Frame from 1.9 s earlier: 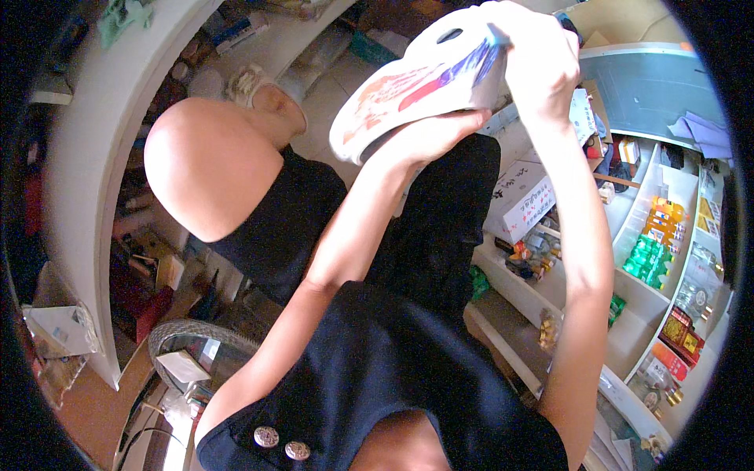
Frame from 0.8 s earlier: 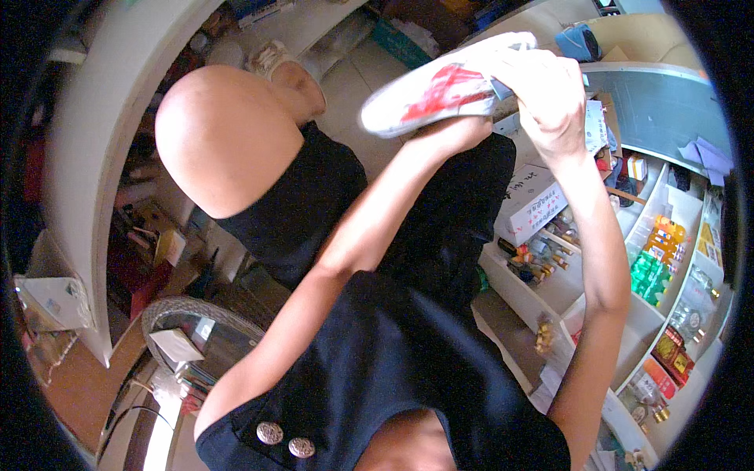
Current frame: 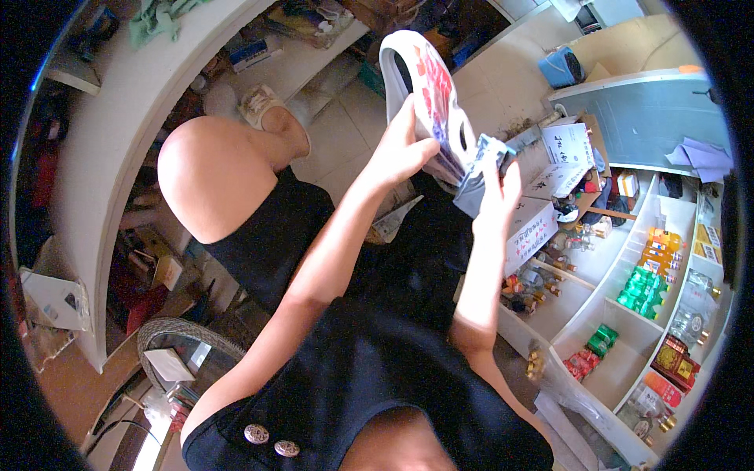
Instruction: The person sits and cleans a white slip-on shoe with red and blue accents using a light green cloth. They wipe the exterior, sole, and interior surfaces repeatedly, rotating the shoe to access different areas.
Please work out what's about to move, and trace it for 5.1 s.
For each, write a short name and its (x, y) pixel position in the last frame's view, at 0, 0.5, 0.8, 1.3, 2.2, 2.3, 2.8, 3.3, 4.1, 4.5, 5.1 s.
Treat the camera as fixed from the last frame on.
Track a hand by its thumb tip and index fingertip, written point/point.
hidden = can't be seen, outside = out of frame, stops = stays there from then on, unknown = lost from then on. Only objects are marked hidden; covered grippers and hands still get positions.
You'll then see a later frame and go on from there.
white slip-on shoe with red and blue stripes: (430, 106) (432, 91) (456, 109) (452, 112) (422, 108) (425, 109) (432, 107) (429, 109) (414, 96) (420, 108) (419, 101)
gray and blue cleaning pad: (483, 174) (485, 163) (505, 144) (517, 131) (433, 125) (435, 120) (454, 131) (470, 111) (457, 96) (465, 95) (456, 114)
left hand: (434, 141)/(435, 97) (447, 141)/(433, 136) (465, 158)/(466, 146) (431, 119)/(434, 84) (437, 116)/(420, 87) (435, 115)/(421, 88) (425, 120)/(424, 87) (406, 120)/(407, 89) (403, 101)/(394, 75) (411, 114)/(407, 87) (382, 107)/(388, 87)
right hand: (488, 157)/(494, 143) (471, 155)/(501, 139) (482, 134)/(517, 119) (504, 127)/(534, 97) (434, 107)/(437, 93) (430, 113)/(433, 100) (450, 119)/(453, 107) (471, 106)/(468, 89) (454, 94)/(457, 84) (462, 95)/(462, 79) (454, 110)/(448, 99)

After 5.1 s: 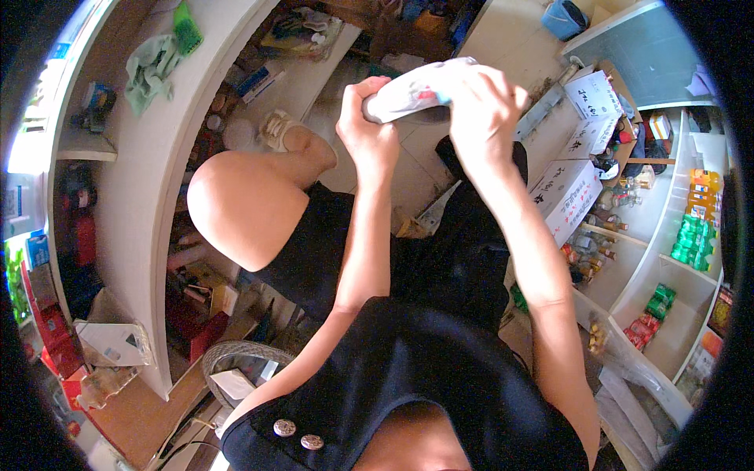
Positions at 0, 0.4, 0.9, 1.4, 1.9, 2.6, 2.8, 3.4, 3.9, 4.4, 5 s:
white slip-on shoe with red and blue stripes: (418, 91) (417, 93) (428, 95) (426, 100) (422, 95) (420, 91) (422, 79) (442, 120) (462, 101) (433, 111) (400, 119)
gray and blue cleaning pad: (455, 94) (413, 133) (411, 146) (414, 137) (427, 122) (459, 72) (400, 114) (477, 135) (478, 146) (493, 136) (518, 119)
left hand: (384, 106)/(382, 85) (404, 108)/(397, 94) (413, 111)/(409, 96) (407, 110)/(405, 94) (403, 103)/(394, 94) (393, 107)/(379, 102) (396, 106)/(384, 100) (417, 126)/(421, 102) (459, 134)/(462, 127) (470, 134)/(477, 118) (448, 124)/(438, 100)
right hand: (453, 90)/(442, 81) (421, 122)/(410, 112) (429, 128)/(417, 114) (424, 133)/(411, 122) (434, 108)/(421, 100) (455, 80)/(449, 77) (405, 108)/(402, 97) (460, 136)/(489, 117) (504, 122)/(505, 116) (491, 132)/(475, 119) (513, 111)/(519, 93)

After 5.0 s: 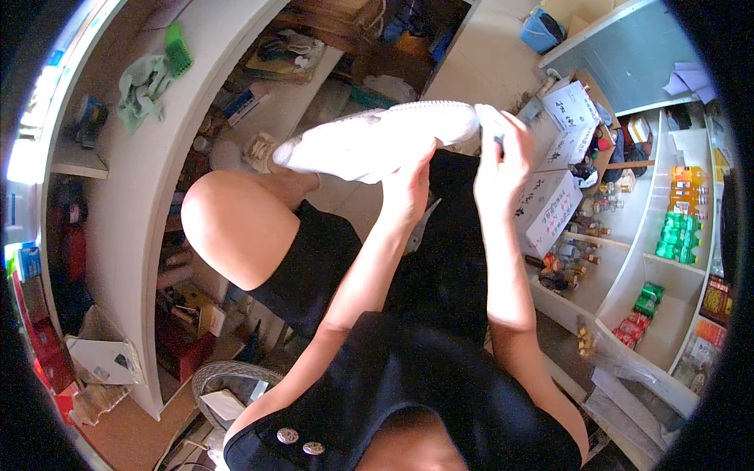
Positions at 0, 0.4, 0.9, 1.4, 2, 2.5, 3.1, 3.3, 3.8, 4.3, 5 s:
white slip-on shoe with red and blue stripes: (379, 141) (371, 143) (370, 140) (388, 138) (389, 138) (391, 129) (405, 108) (410, 121) (391, 110) (393, 111) (397, 124)
gray and blue cleaning pad: (492, 137) (448, 141) (460, 142) (486, 136) (439, 152) (494, 119) (462, 120) (460, 124) (414, 135) (427, 124) (420, 151)
left hand: (424, 145)/(416, 122) (431, 145)/(425, 128) (444, 154)/(440, 134) (425, 145)/(418, 117) (417, 137)/(414, 120) (397, 120)/(409, 112) (450, 152)/(415, 105) (453, 150)/(410, 112) (416, 140)/(388, 115) (427, 135)/(392, 123) (427, 145)/(398, 131)
right hand: (487, 129)/(493, 112) (451, 130)/(448, 121) (470, 131)/(466, 121) (487, 127)/(485, 117) (445, 145)/(440, 137) (490, 114)/(483, 101) (458, 100)/(449, 83) (452, 98)/(442, 84) (419, 126)/(408, 112) (417, 118)/(421, 106) (405, 141)/(417, 125)

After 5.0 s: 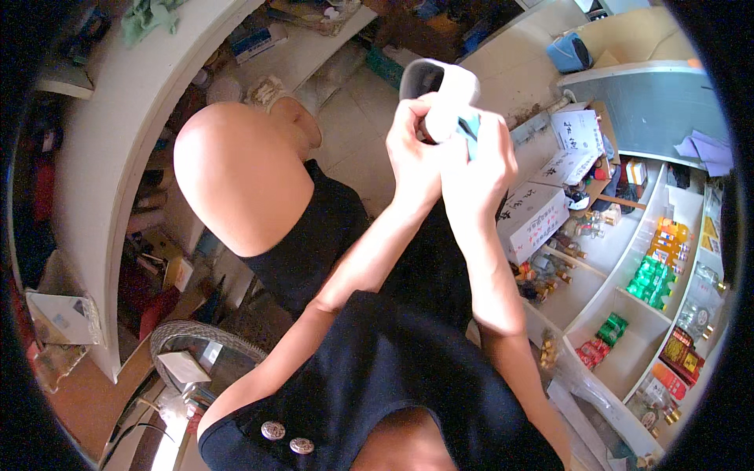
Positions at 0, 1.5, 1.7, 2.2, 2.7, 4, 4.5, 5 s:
white slip-on shoe with red and blue stripes: (443, 97) (409, 78) (405, 76) (435, 62) (463, 54) (483, 48) (491, 77) (482, 82)
gray and blue cleaning pad: (470, 132) (463, 77) (479, 64) (537, 96) (508, 169) (443, 102) (563, 53) (564, 63)
left hand: (469, 127)/(442, 104) (460, 115)/(444, 95) (470, 115)/(458, 97) (463, 123)/(461, 103) (490, 155)/(508, 141) (463, 121)/(445, 84) (459, 129)/(446, 92) (450, 109)/(428, 79)
right hand: (458, 117)/(474, 104) (464, 88)/(466, 78) (477, 72)/(480, 59) (536, 62)/(530, 60) (519, 132)/(510, 116) (466, 107)/(458, 94) (486, 70)/(486, 59) (492, 72)/(486, 59)

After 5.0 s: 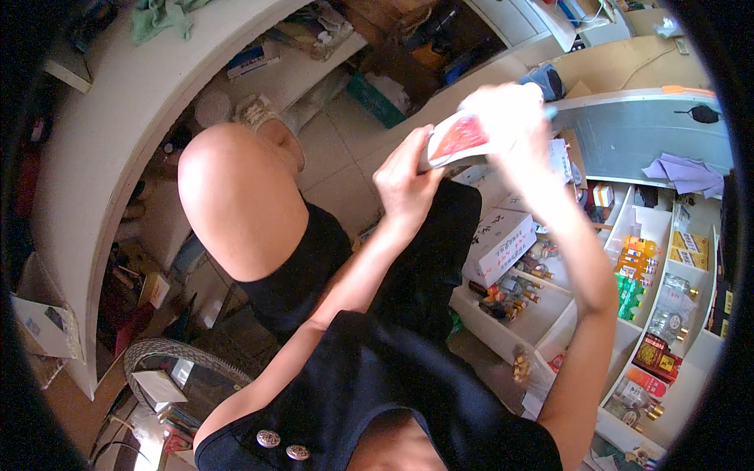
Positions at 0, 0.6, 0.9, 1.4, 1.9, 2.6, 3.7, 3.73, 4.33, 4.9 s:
white slip-on shoe with red and blue stripes: (474, 130) (471, 91) (468, 79) (458, 150) (413, 129) (421, 125) (442, 153) (444, 152) (440, 119) (399, 174)
gray and blue cleaning pad: (548, 113) (528, 131) (540, 113) (482, 120) outside hidden outside outside outside hidden
light green cloth: (165, 18) (165, 18) (165, 18) (165, 18) (165, 18) outside (561, 114) (539, 115) (401, 226) (485, 120)
left hand: (442, 152)/(426, 123) (406, 137)/(390, 113) (400, 133)/(387, 109) (418, 152)/(425, 161) (395, 128)/(415, 111) (408, 133)/(418, 116) (446, 161)/(444, 137) (448, 160)/(447, 134) (425, 125)/(428, 90) (440, 170)/(439, 154)
right hand: (482, 120)/(479, 107) (496, 137)/(554, 86) (520, 116)/(555, 66) (473, 129)/(486, 116) outside unknown

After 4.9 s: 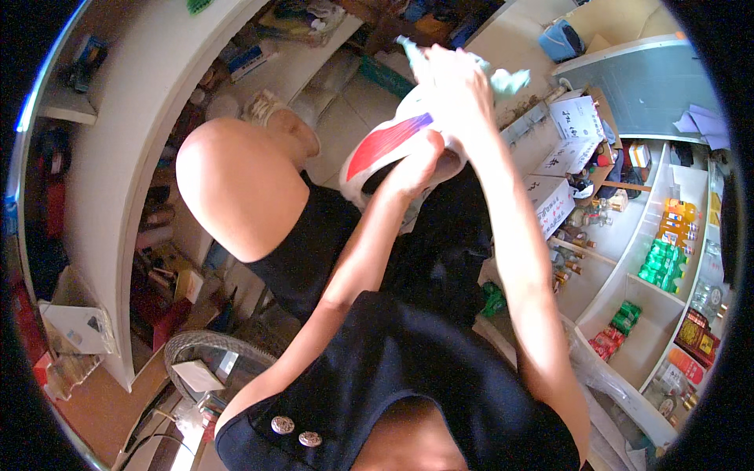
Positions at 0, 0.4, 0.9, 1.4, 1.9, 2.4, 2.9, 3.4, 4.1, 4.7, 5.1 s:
white slip-on shoe with red and blue stripes: (401, 144) (417, 151) (422, 147) (421, 145) (436, 124) (424, 131) (466, 137) (478, 173) (439, 137) (451, 136) (460, 159)
light green cloth: (471, 71) (462, 81) (463, 126) (474, 116) (577, 86) (467, 109) (567, 75) (490, 132) (517, 128) (500, 95) (481, 124)
left hand: (440, 133)/(441, 118) (480, 206)/(471, 147) (491, 206)/(478, 137) (490, 180)/(485, 149) (485, 169)/(481, 139) (482, 168)/(481, 142) (483, 183)/(485, 134) (459, 206)/(475, 166) (463, 189)/(472, 155) (461, 185)/(463, 135) (465, 191)/(476, 158)
right hand: (421, 75)/(423, 62) (466, 111)/(468, 87) (454, 132)/(442, 115) (485, 128)/(465, 112) (576, 58)/(566, 42) (494, 127)/(482, 104) (576, 46)/(565, 35) (491, 141)/(491, 127) (524, 128)/(530, 116) (517, 106)/(507, 86) (494, 149)/(483, 115)

